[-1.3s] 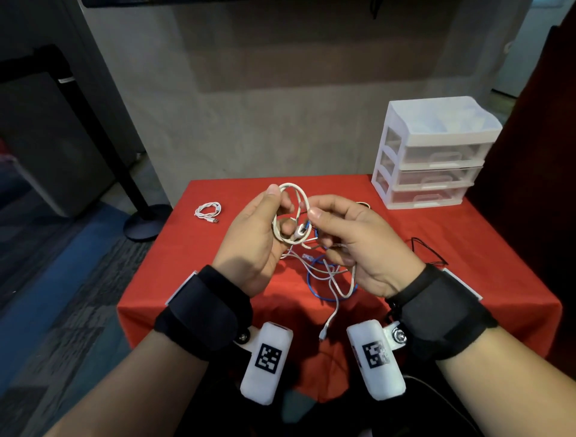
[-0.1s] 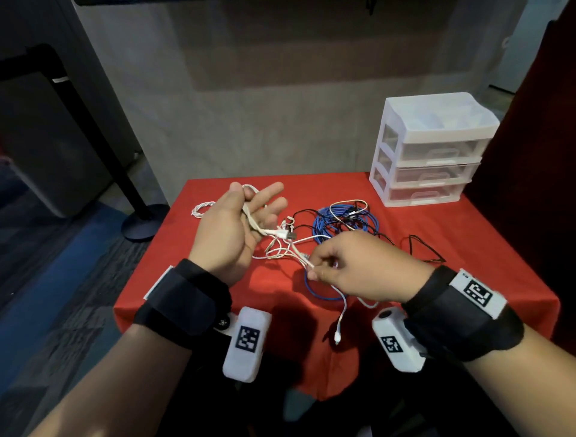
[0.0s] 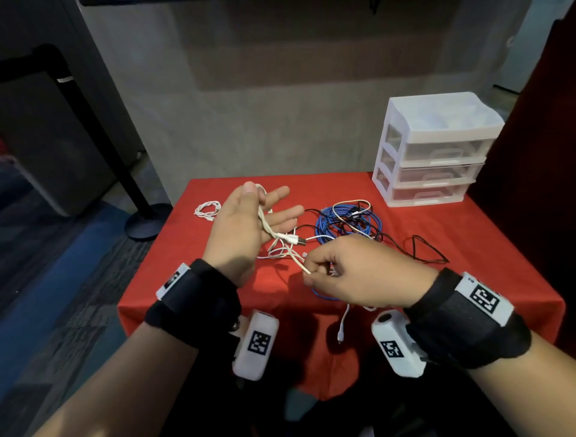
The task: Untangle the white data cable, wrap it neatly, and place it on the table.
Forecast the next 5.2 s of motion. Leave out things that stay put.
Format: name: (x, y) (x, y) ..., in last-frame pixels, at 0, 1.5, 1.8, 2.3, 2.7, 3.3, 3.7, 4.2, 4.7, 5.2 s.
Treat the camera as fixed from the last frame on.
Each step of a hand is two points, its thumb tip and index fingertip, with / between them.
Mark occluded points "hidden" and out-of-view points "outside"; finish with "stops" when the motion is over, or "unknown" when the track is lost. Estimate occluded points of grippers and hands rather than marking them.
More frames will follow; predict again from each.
white data cable: (273, 231) (291, 239) (308, 242) (277, 208) (256, 203) (288, 219) (283, 227) (295, 233) (301, 229) (290, 235)
left hand: (251, 181)/(267, 197) (286, 185)/(294, 206) (313, 210)/(308, 243) (264, 192)/(251, 218) (246, 178)/(244, 203) (285, 194)/(290, 219) (283, 207)/(289, 228) (282, 201)/(291, 224) (292, 210)/(302, 221) (290, 205)/(296, 226)
right hand: (306, 275)/(317, 279) (296, 257)/(307, 271) (306, 244)/(303, 249) (342, 239)/(349, 250) (338, 228)/(331, 227) (297, 227)/(295, 229) (306, 218)/(305, 219) (300, 231)/(293, 219) (309, 229)/(315, 195) (294, 242)/(292, 232)

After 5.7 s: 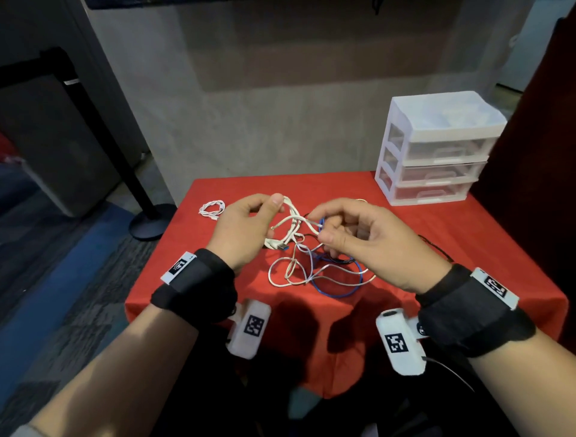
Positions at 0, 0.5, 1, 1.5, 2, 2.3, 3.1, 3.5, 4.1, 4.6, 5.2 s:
white data cable: (286, 223) (275, 218) (300, 221) (299, 219) (295, 220) (294, 224) (297, 239) (291, 241) (313, 258) (306, 250) (305, 242)
left hand: (278, 193)/(284, 211) (263, 189)/(270, 204) (288, 191)/(300, 204) (283, 195)/(297, 208) (277, 192)/(289, 211) (282, 200)/(285, 222) (297, 209)/(298, 232) (287, 213)/(289, 227) (302, 221)/(308, 242) (293, 212)/(298, 238) (290, 219)/(299, 242)
right hand: (321, 235)/(313, 224) (337, 252)/(328, 257) (325, 236)/(338, 250) (327, 232)/(336, 246) (307, 257)/(307, 243) (307, 229)/(302, 232) (305, 257)/(301, 258) (308, 245)/(304, 248) (313, 227)/(315, 230) (308, 236)/(312, 238) (316, 235)/(305, 226)

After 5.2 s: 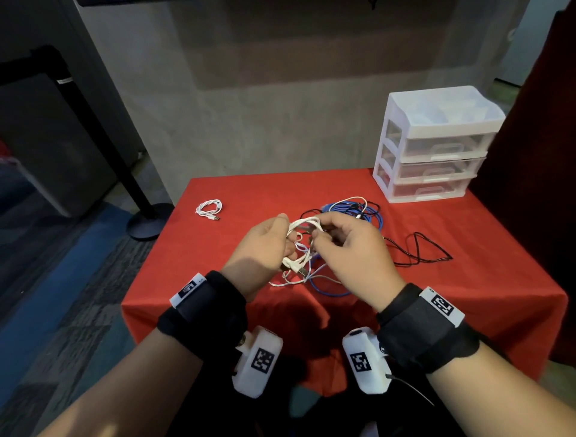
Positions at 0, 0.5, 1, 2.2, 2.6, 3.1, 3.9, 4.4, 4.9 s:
white data cable: (301, 241) (298, 235) (294, 240) (299, 251) (302, 252) (291, 242) (196, 225) (190, 226) (190, 226)
white data cable: (306, 276) (306, 276) (306, 276) (306, 276) (306, 276) (306, 276) (281, 260) (294, 212) (393, 144)
left hand: (286, 218)/(295, 241) (295, 217)/(296, 231) (285, 210)/(296, 234) (290, 225)/(299, 241) (298, 220)/(304, 240) (285, 219)/(297, 232) (190, 223)/(183, 223) (296, 209)/(298, 191) (281, 239)/(274, 242)
right hand: (312, 234)/(301, 225) (308, 232)/(304, 220) (305, 228)/(305, 224) (308, 215)/(311, 228) (309, 216)/(305, 232) (305, 229)/(303, 236) (299, 278)/(305, 267) (309, 185)/(312, 191) (424, 67)/(425, 83)

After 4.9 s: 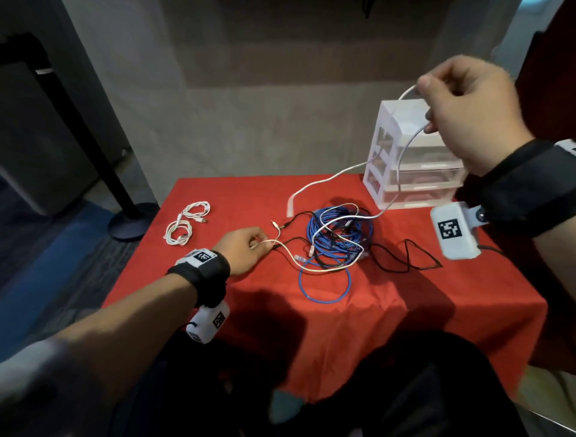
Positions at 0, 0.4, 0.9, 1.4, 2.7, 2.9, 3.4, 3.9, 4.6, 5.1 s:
white data cable: (392, 153) (374, 156) (374, 173) (292, 184) (326, 232) (322, 240) (319, 238) (309, 241) (272, 226) (307, 238)
left hand: (271, 243)/(263, 246) (277, 243)/(280, 235) (294, 191)/(299, 202) (262, 150)/(272, 171) (313, 229)/(305, 214) (310, 225)/(305, 231) (303, 227)/(306, 217) (300, 205)/(303, 226) (251, 187)/(266, 203) (302, 221)/(318, 252)
right hand: (420, 77)/(420, 93) (385, 97)/(385, 111) (423, 67)/(421, 75) (303, 215)/(303, 233) (311, 204)/(328, 207) (310, 207)/(327, 211) (308, 206)/(319, 210) (312, 206)/(317, 210) (295, 265)/(319, 279) (309, 224)/(332, 222)

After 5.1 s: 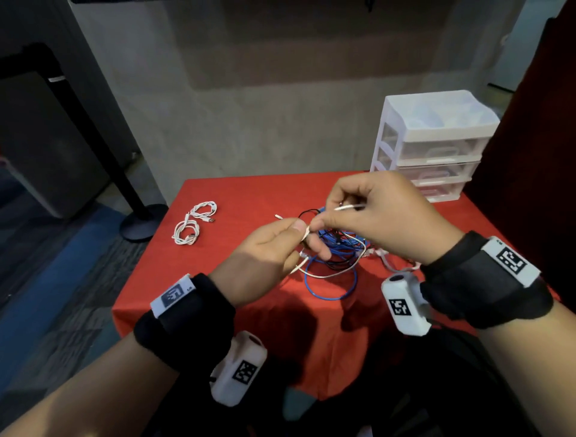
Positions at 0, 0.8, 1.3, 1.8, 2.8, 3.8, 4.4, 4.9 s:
white data cable: (309, 234) (298, 230) (277, 226) (303, 235) (271, 217) (285, 229) (278, 206) (302, 213)
left hand: (304, 218)/(321, 249) (284, 216)/(289, 245) (260, 195)/(264, 218) (291, 205)/(297, 226) (252, 191)/(260, 200) (265, 200)/(277, 217) (254, 185)/(264, 191) (275, 194)/(296, 207)
right hand: (311, 220)/(334, 219) (311, 223)/(309, 232) (332, 244)/(329, 249) (312, 206)/(308, 215) (324, 242)/(324, 241) (280, 253)/(281, 246) (304, 246)/(307, 244) (309, 223)/(307, 213)

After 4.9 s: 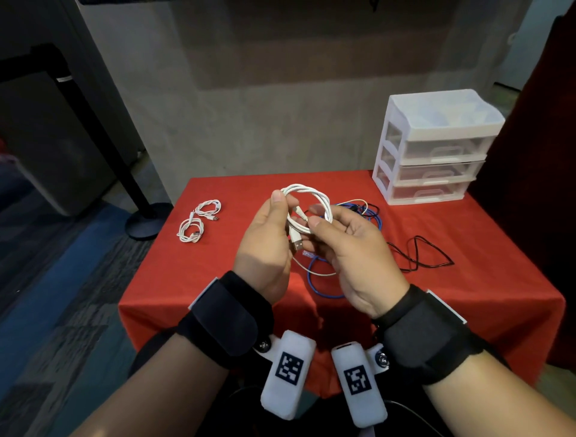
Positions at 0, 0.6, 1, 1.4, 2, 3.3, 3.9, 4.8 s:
white data cable: (306, 211) (303, 215) (311, 202) (309, 234) (310, 239) (313, 241) (308, 255) (305, 237)
left hand: (279, 192)/(299, 205) (283, 191)/(303, 199) (306, 209)/(292, 202) (294, 210)/(303, 208) (291, 209)/(301, 206) (298, 218)/(305, 215) (304, 217)/(312, 221) (296, 216)/(299, 211)
right hand: (313, 221)/(311, 211) (308, 227)/(311, 225) (312, 220)/(317, 217) (318, 217)/(312, 207) (314, 229)/(313, 218) (326, 234)/(314, 217) (315, 247)/(322, 242) (318, 232)/(317, 212)

